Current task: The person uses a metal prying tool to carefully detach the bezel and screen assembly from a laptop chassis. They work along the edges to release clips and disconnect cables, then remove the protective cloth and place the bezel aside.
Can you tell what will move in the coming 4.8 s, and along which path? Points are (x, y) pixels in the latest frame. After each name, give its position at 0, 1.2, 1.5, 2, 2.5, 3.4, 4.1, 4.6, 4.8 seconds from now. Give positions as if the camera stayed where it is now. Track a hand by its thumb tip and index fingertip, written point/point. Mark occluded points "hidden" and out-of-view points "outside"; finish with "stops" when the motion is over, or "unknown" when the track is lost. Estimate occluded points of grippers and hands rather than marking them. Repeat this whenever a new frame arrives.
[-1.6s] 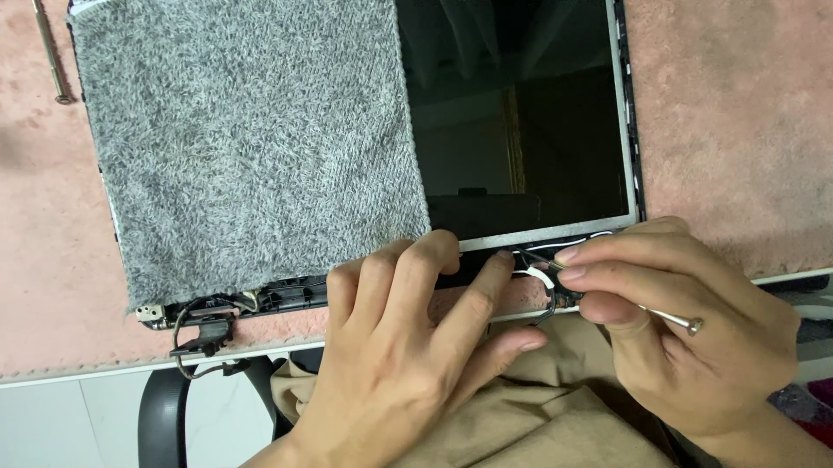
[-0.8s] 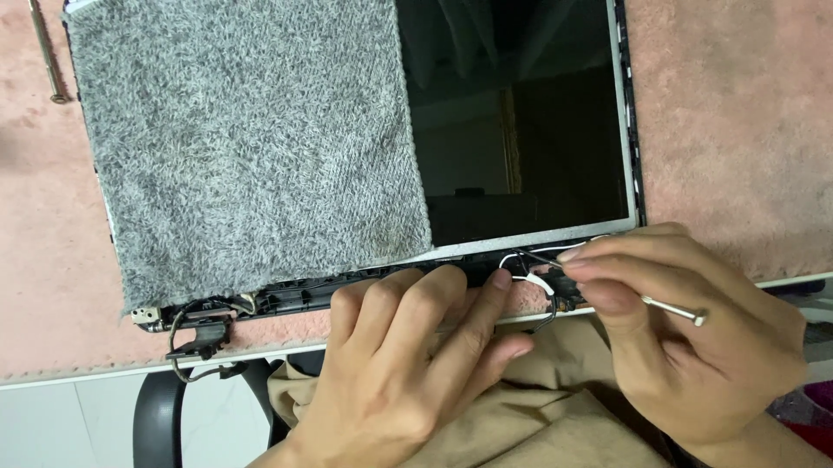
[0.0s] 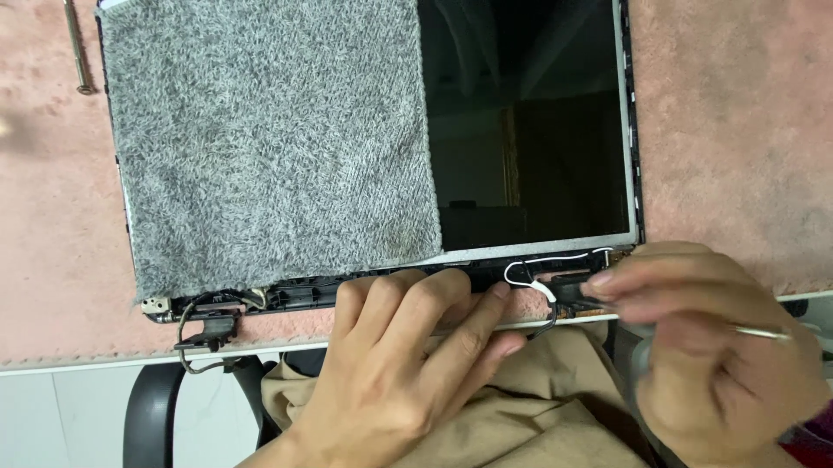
silver flat-tip prying screwdriver: (709, 321) (595, 320) (594, 324) (598, 326) (597, 328) (604, 330) (614, 331) stops
left hand: (517, 337)/(505, 291) (497, 340)/(536, 292) (495, 339)/(528, 295) (493, 355)/(536, 301) (498, 348)/(534, 299) (492, 351)/(533, 300) (500, 334)/(528, 302) stops
right hand: (681, 313)/(620, 308) (614, 301)/(584, 302) (624, 301)/(584, 299) (635, 296)/(589, 299) (654, 302)/(592, 298) (635, 292)/(594, 295) (638, 283)/(601, 288) (647, 292)/(602, 285) (655, 294)/(605, 285)

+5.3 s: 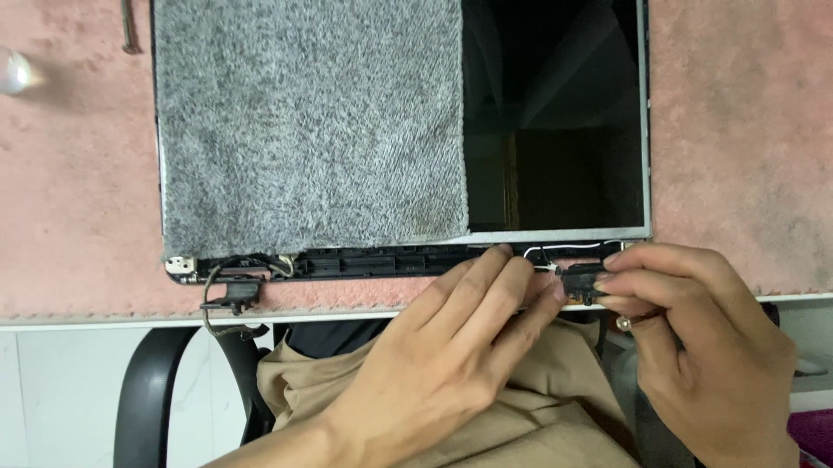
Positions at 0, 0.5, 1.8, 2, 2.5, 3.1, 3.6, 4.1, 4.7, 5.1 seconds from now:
silver flat-tip prying screwdriver: (621, 317) (653, 312) hidden hidden (682, 338) (628, 362) (611, 366) (611, 371) (616, 349) (656, 354)
left hand: (524, 331)/(557, 283) (512, 354)/(526, 319) (167, 262)/(200, 250) (316, 288)/(322, 262) (586, 289)/(605, 253) (557, 300)/(645, 237) (569, 301)/(591, 240) (556, 294)/(555, 247) (547, 293)/(552, 254) (541, 288)/(546, 249)
right hand: (641, 280)/(604, 279) (648, 300)/(642, 274) (670, 292)/(645, 249) (650, 300)/(636, 250) (668, 299)/(659, 266) (577, 311)/(607, 282) (586, 309)/(607, 280) (575, 314)/(596, 277) (536, 310)/(535, 366) (572, 304)/(542, 301)

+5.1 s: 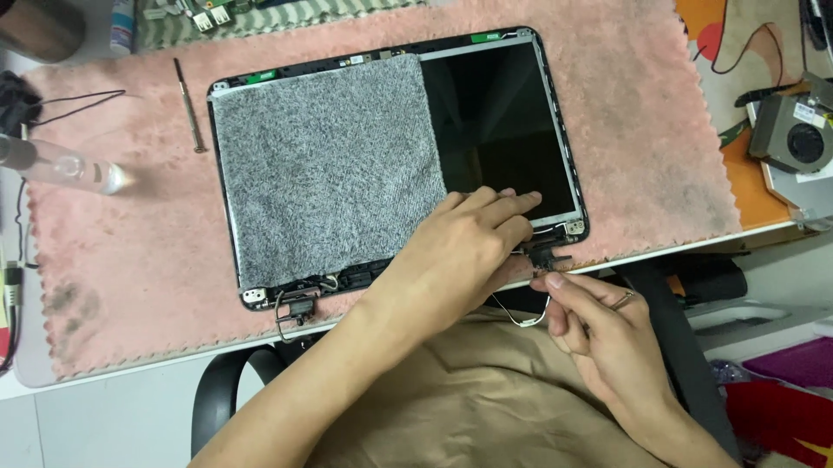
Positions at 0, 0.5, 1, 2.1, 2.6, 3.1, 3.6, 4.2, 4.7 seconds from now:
silver flat-tip prying screwdriver: (621, 302) (619, 299) (608, 300) (636, 287) (631, 289) (623, 271) (600, 255) (560, 277) (543, 273)
left hand: (525, 266)/(523, 238) (531, 269)/(526, 236) (492, 263)/(529, 227) (552, 238)/(549, 213) (539, 247)/(533, 225) (522, 275)/(534, 253) (470, 281)/(466, 266) (154, 296)/(154, 277) (246, 333)/(253, 340)
right hand: (553, 278)/(531, 282) (559, 276)/(545, 305) (555, 282)/(545, 313) (567, 264)/(577, 300) (574, 268)/(553, 261) (593, 274)/(584, 249) (577, 268)/(561, 242) (570, 262)/(543, 258) (541, 286)/(518, 258)

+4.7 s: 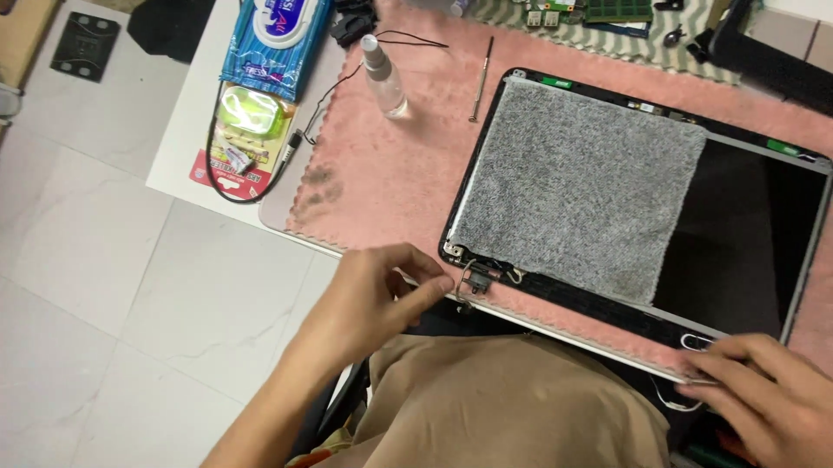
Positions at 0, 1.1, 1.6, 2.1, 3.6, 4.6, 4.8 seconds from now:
silver flat-tip prying screwdriver: (703, 382) (538, 306) (544, 307) (660, 315) (591, 308) (543, 320) (534, 316)
left hand: (451, 283)/(447, 290) (486, 323)/(501, 269) (511, 295)/(508, 277) (516, 282)/(515, 279) (507, 283)/(516, 270) (501, 305)/(502, 288) (512, 326)/(511, 296)
right hand: (693, 392)/(683, 353) (531, 297)/(525, 275) (542, 287)/(528, 280) (633, 295)/(597, 282) (561, 297)/(554, 295) (530, 322)/(525, 303) (532, 330)/(521, 309)

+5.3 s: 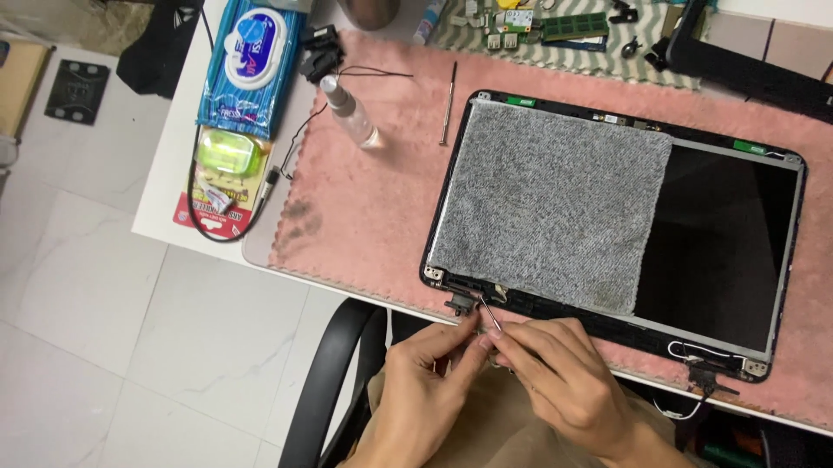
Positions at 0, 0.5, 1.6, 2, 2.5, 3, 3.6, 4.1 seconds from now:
silver flat-tip prying screwdriver: (500, 328) (500, 326) (531, 344) (485, 365) (473, 352) (478, 340) (480, 330) (485, 331)
left hand: (489, 341)/(486, 313) (478, 334)/(481, 311) (464, 335)/(465, 330) (453, 320)/(442, 301) (447, 307)/(441, 306) (449, 308)/(444, 303) (432, 304)/(441, 304) (436, 301)/(442, 298)
right hand: (512, 360)/(494, 337) (529, 363)/(499, 334) (557, 365)/(537, 346) (495, 361)/(491, 335) (473, 337)/(471, 326) (481, 324)/(475, 318) (469, 333)/(483, 304) (483, 322)/(482, 310)

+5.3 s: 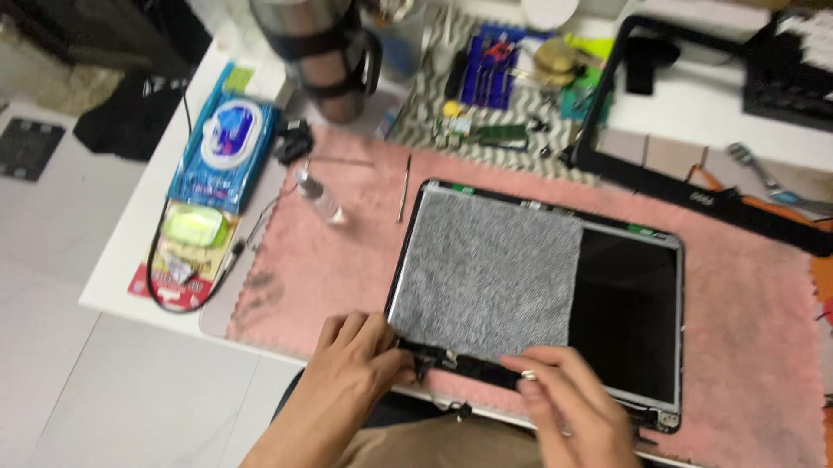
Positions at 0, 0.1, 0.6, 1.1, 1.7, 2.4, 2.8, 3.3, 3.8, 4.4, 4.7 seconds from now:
silver flat-tip prying screwdriver: (526, 373) (578, 360) (747, 310) (705, 231) (351, 207) (354, 197) stops
silver precision screwdriver with dark tip: (405, 187) (405, 187) (405, 187) (405, 187) (405, 187) (392, 208) (407, 201) (568, 132) (543, 143) (550, 132) (559, 140)
grey cloth: (487, 276) (487, 276) (487, 276) (491, 280) (512, 295) (507, 286) stops
small clear spray bottle: (321, 199) (321, 199) (321, 199) (321, 199) (321, 199) (321, 199) (303, 181) (313, 176) stops
left hand: (412, 373)/(406, 368) (417, 374)/(409, 367) (427, 328)/(425, 319) (537, 348)/(556, 297) (529, 350)/(546, 297) (320, 214)/(267, 188) (323, 192)/(292, 159) (363, 192)/(342, 188) (503, 243)/(510, 234) (554, 173)/(537, 126) (556, 161)/(558, 133)
right hand: (528, 385)/(501, 365) (583, 367)/(556, 359) (735, 310)/(733, 298) (687, 239)/(678, 212) (363, 204)/(347, 195) (389, 204)/(396, 196) (418, 195)/(405, 195) (561, 138)/(560, 131) (544, 151)/(543, 151) (544, 141)/(547, 149) (550, 147)/(552, 153)

